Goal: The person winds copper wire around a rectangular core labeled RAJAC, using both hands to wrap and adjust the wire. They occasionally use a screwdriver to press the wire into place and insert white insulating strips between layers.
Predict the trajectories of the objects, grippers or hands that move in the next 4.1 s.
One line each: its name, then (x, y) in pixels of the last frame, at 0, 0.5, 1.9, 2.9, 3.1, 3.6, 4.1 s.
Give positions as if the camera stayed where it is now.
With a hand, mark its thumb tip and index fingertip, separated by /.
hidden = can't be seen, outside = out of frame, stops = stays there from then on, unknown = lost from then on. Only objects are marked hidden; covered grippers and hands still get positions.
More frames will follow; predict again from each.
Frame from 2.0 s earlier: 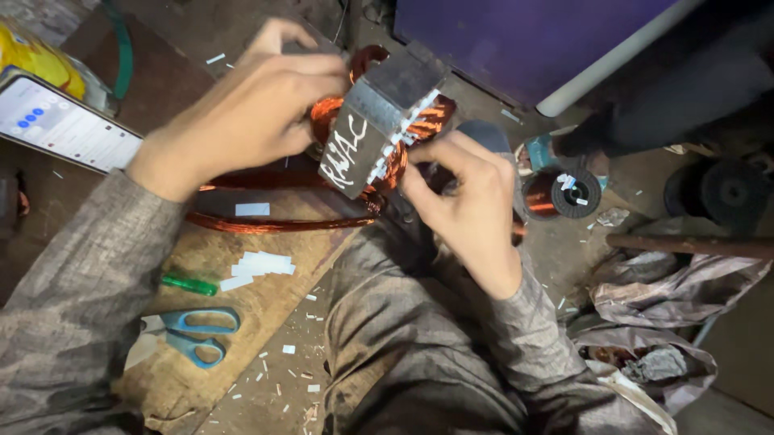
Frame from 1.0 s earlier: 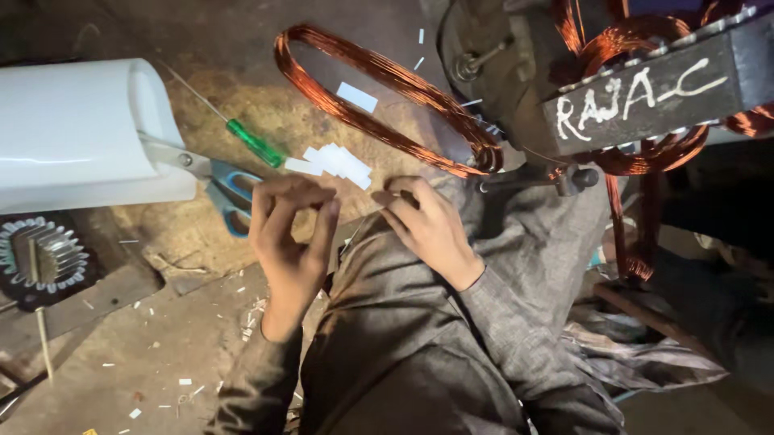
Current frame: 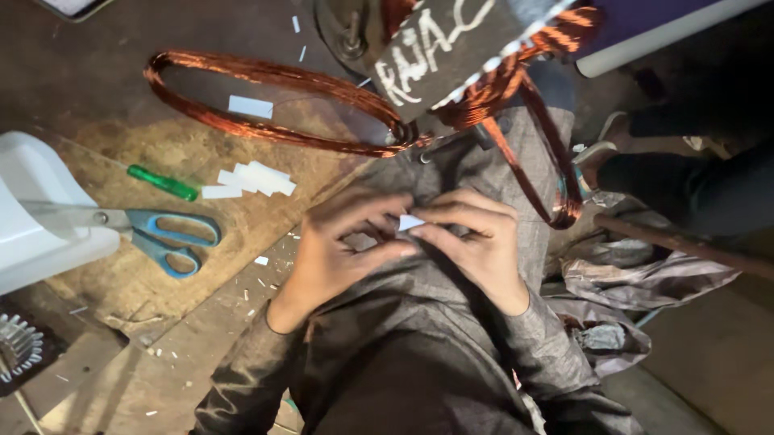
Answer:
stator core labeled RAJAC: (466, 42) (466, 42) (455, 14) (455, 7) (417, 14) (479, 20) (479, 20)
copper wire coil attached to the core: (535, 155) (535, 155) (519, 145) (435, 125) (428, 136) (445, 142) (471, 157)
white insulating strip: (410, 222) (454, 246) hidden hidden hidden hidden hidden
left hand: (407, 249)/(403, 216) (420, 239)/(394, 195) (360, 94)/outside outside outside/(344, 2) (438, 233)/(455, 198) (426, 225)/(446, 252)
right hand: (416, 231)/(420, 214) (471, 246)/(491, 238) (464, 113)/(472, 78) (487, 203)/(477, 193) (485, 216)/(472, 196) (472, 248)/(461, 222) (566, 177)/(502, 201)

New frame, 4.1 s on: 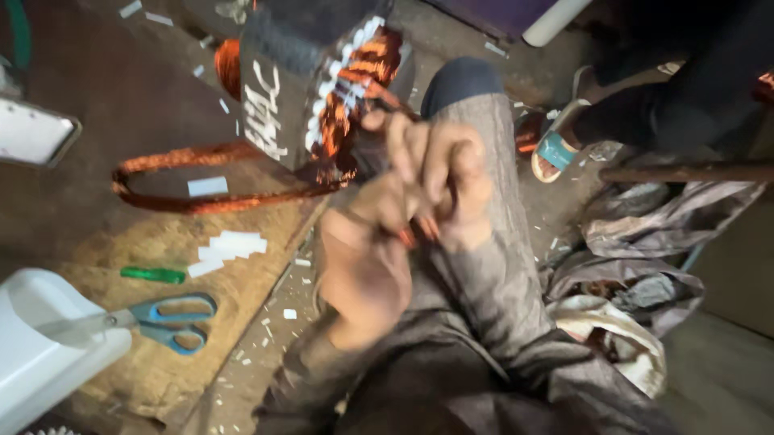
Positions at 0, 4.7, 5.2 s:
stator core labeled RAJAC: (308, 75) hidden (285, 104)
copper wire coil attached to the core: (399, 169) hidden (385, 159)

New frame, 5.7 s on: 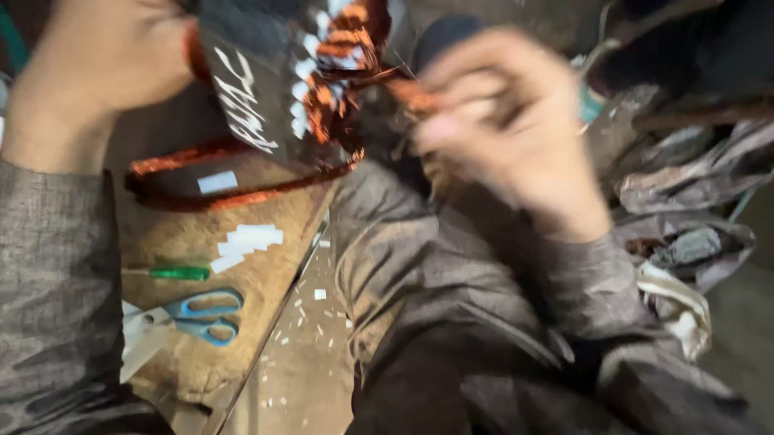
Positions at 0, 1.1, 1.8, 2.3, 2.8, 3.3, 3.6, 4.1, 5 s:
stator core labeled RAJAC: (276, 70) (277, 58) (286, 53) (287, 30) (265, 50) (258, 68) (266, 69) (309, 58) (275, 68)
copper wire coil attached to the core: (405, 91) (368, 103) (353, 125) (356, 130) (345, 143) (382, 112) (395, 97) (391, 110) (384, 108)
left hand: (250, 50)/(266, 31) (260, 79)/(255, 61) (257, 96)/(256, 62) (229, 80)/(254, 28) (184, 103)/(221, 43) (223, 123)/(226, 112) (213, 76)/(220, 60) (269, 28)/(247, 3) (246, 33)/outside
right hand: (399, 129)/(407, 75) (376, 135)/(380, 118) (341, 121)/(357, 108) (344, 118)/(346, 105) (336, 118)/(341, 118) (381, 158)/(372, 139) (418, 123)/(421, 104) (382, 53)/(410, 60) (369, 43)/(402, 1)

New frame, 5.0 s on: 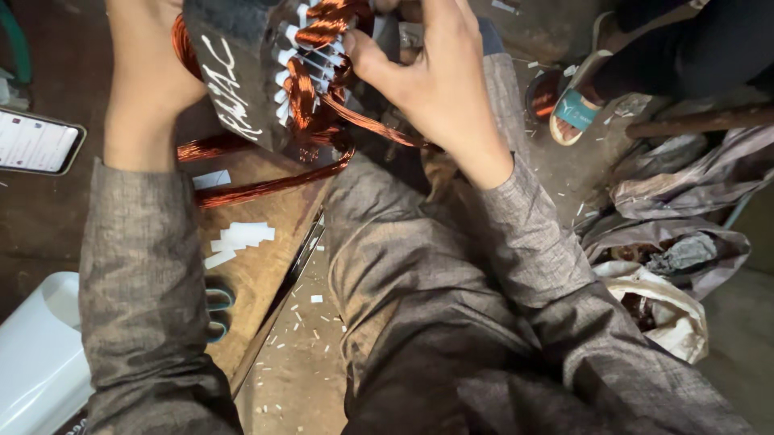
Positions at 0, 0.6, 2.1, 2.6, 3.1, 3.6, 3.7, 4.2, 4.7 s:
stator core labeled RAJAC: (266, 66) (256, 59) (319, 56) (277, 59) (279, 56) (278, 47) stops
copper wire coil attached to the core: (375, 109) (371, 120) (427, 137) (383, 130) (383, 109) (378, 114) (377, 111) (361, 90) (376, 98)
left hand: (242, 36)/outside (222, 9)/outside (377, 98)/(293, 66) (339, 99)/(255, 87) (350, 122)/(228, 93) (346, 234)/(360, 229) (360, 221)/(359, 205) (442, 113)/(455, 73) (376, 243)/(335, 192)

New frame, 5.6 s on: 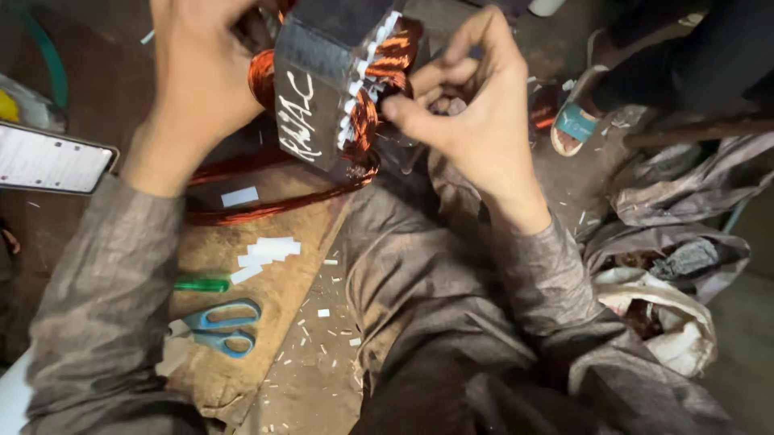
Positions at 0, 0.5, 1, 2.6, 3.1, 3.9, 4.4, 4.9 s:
stator core labeled RAJAC: (333, 79) (331, 78) (324, 88) (333, 97) (333, 86) (338, 93) stops
copper wire coil attached to the core: (393, 91) (377, 88) (385, 94) (381, 97) (378, 89) hidden hidden hidden
white insulating strip: hidden hidden hidden hidden hidden (295, 246) (359, 250) (378, 287)
left hand: (316, 44)/(280, 21) (321, 49)/(296, 36) (301, 64)/(284, 39) (273, 77)/(245, 57) (303, 68)/(290, 27) (254, 269)/(254, 264) (370, 247)/(365, 245) (377, 302)/(360, 286)
right hand: (388, 101)/(450, 62) (396, 89)/(405, 75) (404, 85)/(421, 83) (397, 77)/(426, 82) (396, 73)/(418, 71) (342, 265)/(320, 247) (380, 251)/(369, 238) (387, 285)/(387, 271)

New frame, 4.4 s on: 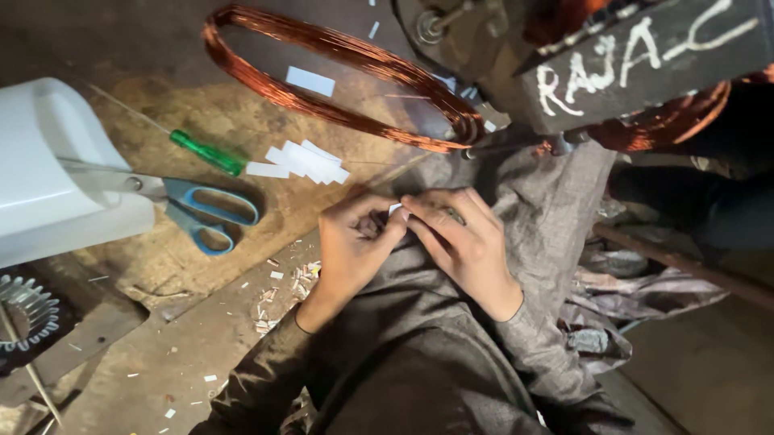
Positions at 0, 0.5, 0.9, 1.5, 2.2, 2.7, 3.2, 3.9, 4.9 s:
stator core labeled RAJAC: (647, 60) (647, 60) (647, 60) (625, 25) (606, 16) (572, 5) (630, 11) (560, 3) (604, 3)
white insulating strip: (395, 209) (432, 264) (640, 87) (626, 55) (620, 54) hidden hidden hidden hidden
left hand: (407, 211)/(402, 207) (429, 281)/(429, 258) outside (601, 17)/outside outside outside outside outside (500, 33)/(530, 9)
right hand: (418, 222)/(419, 204) (434, 265)/(441, 251) (631, 126)/(653, 133) (621, 76)/(647, 80) (625, 73)/(642, 82) (612, 56)/(688, 44) (586, 72)/(670, 50) (581, 199)/(587, 182) (535, 86)/(561, 111)

